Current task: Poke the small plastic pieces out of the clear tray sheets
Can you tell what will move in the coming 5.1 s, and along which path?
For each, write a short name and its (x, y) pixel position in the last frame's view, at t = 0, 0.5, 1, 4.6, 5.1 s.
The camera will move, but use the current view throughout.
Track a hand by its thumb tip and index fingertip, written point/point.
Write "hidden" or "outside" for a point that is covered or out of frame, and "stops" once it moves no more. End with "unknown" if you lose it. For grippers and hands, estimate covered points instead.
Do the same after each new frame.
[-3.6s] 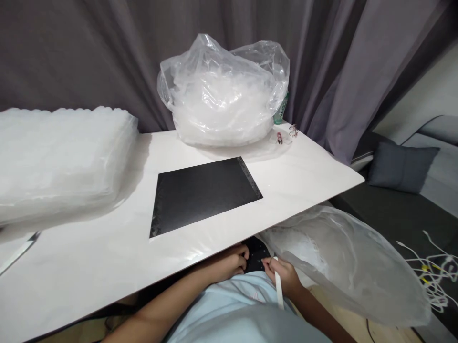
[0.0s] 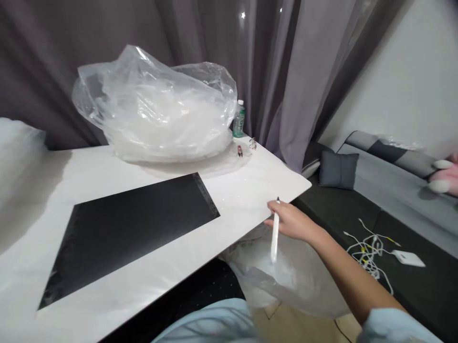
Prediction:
white pen-like craft tool: (276, 232) (262, 233) (259, 202) (202, 246) (205, 247)
clear plastic tray sheet: hidden hidden hidden (86, 341) outside
right hand: (267, 223)/(271, 219) (254, 226)/(254, 213) (249, 190)/(259, 195) (183, 233)/(198, 229) (186, 235)/(201, 231)

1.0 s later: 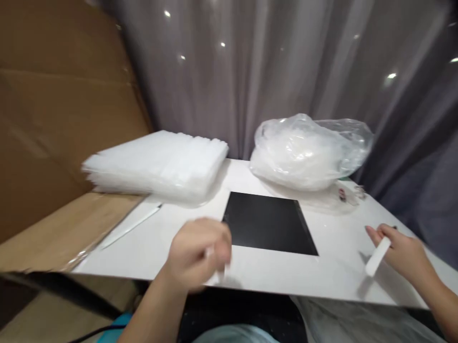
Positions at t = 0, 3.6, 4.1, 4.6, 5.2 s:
white pen-like craft tool: (379, 253) (309, 256) (311, 259) (279, 249) (304, 186)
clear plastic tray sheet: hidden (237, 261) (239, 270) (238, 270) (257, 241)
right hand: (367, 232)/(383, 246) (295, 234)/(306, 239) (296, 238)/(307, 242) (277, 244)/(269, 214) (312, 175)/(315, 174)

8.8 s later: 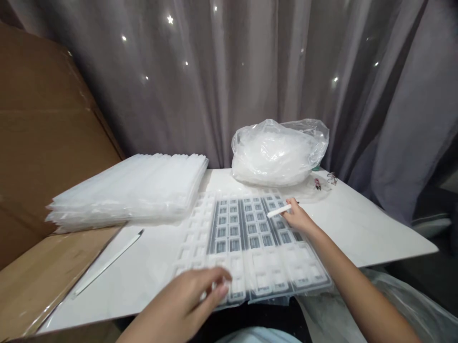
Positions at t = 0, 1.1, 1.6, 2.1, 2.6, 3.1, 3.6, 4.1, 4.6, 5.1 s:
white pen-like craft tool: (281, 210) (271, 165) (281, 165) (282, 165) (299, 184) (341, 238) (335, 238) (340, 257) (338, 238) (341, 249)
clear plastic tray sheet: (247, 240) (248, 222) (248, 232) (244, 228) (243, 228) stops
clear plastic bag full of white pieces: (278, 152) (270, 144) stops
left hand: (223, 293)/(227, 295) (263, 174)/(259, 149) (252, 190)/(246, 178) (249, 182)/(248, 178) (272, 232)/(275, 210) (283, 276)/(300, 254) unknown
right hand: (280, 212)/(286, 208) (269, 166)/(281, 158) (273, 163)/(288, 151) (272, 162)/(290, 151) (291, 176)/(297, 176) (313, 240)/(322, 251) (308, 245)/(318, 251) (312, 243)/(312, 250) (312, 248)/(324, 252) (310, 247)/(312, 253)

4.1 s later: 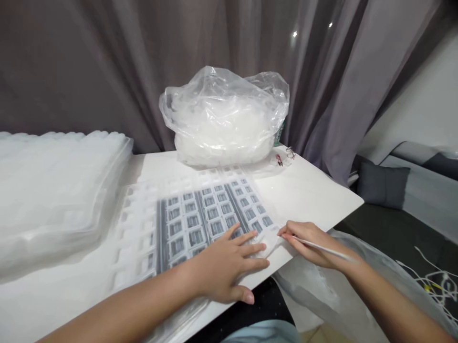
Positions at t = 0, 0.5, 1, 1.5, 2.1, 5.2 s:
white pen-like craft tool: (316, 246) (310, 224) (314, 236) (329, 211) (312, 211) (267, 182)
left hand: (258, 305)/(274, 264) (258, 300)/(274, 265) (262, 305)/(276, 266) (259, 309)/(276, 269) (252, 290)/(268, 253) unknown
right hand: (286, 237)/(286, 244) (287, 242)/(298, 242) (284, 242)/(286, 247) (313, 206)/(316, 211) (286, 224)/(295, 228) (252, 175)/(252, 179)

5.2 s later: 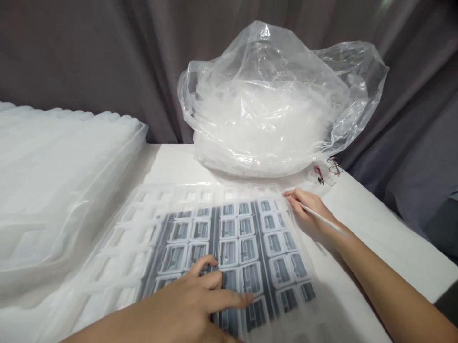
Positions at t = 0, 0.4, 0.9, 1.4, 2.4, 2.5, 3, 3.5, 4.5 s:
white pen-like craft tool: (315, 213) (347, 191) (308, 186) (349, 182) (330, 211) (309, 202) (294, 193) (291, 202) (306, 206)
clear plastic tray sheet: hidden (205, 275) (204, 278) (207, 280) (205, 299) (206, 295) (206, 296) (206, 298) (206, 300)
right hand: (291, 196)/(290, 201) (307, 196)/(321, 206) (280, 191)/(291, 200) (337, 190)/(344, 195) (298, 206)/(303, 210) (278, 208)/(286, 210) (267, 200)/(279, 203) (273, 194)/(273, 198) (287, 196)/(288, 199)

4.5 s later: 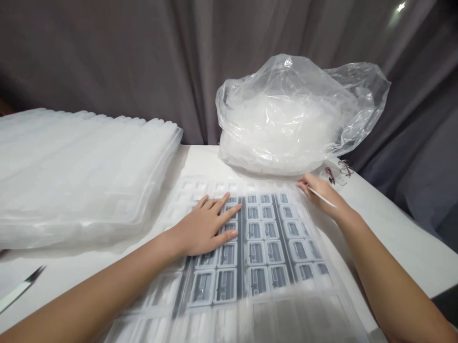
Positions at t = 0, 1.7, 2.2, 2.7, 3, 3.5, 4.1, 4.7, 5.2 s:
white pen-like craft tool: (318, 194) (314, 207) (319, 210) (317, 222) (321, 221) (326, 234) (354, 252) (367, 280) (375, 285)
clear plastic tray sheet: (236, 260) (238, 247) (240, 250) (241, 250) (241, 251) (240, 251) (241, 253) (243, 267) (242, 277)
left hand: (237, 234)/(240, 205) (234, 234)/(233, 200) (240, 257)/(241, 207) (242, 256)/(242, 207) (242, 255)/(243, 207) (242, 260)/(243, 207) (243, 261)/(247, 210) (259, 337)/(282, 271) outside/(304, 324)
right hand: (301, 186)/(302, 190) (289, 215)/(298, 219) (302, 197)/(305, 205) (291, 240)/(301, 241) (293, 237)/(304, 238) (293, 224)/(304, 233) (314, 265)/(321, 266) (336, 310)/(332, 291) (337, 312)/(344, 303)

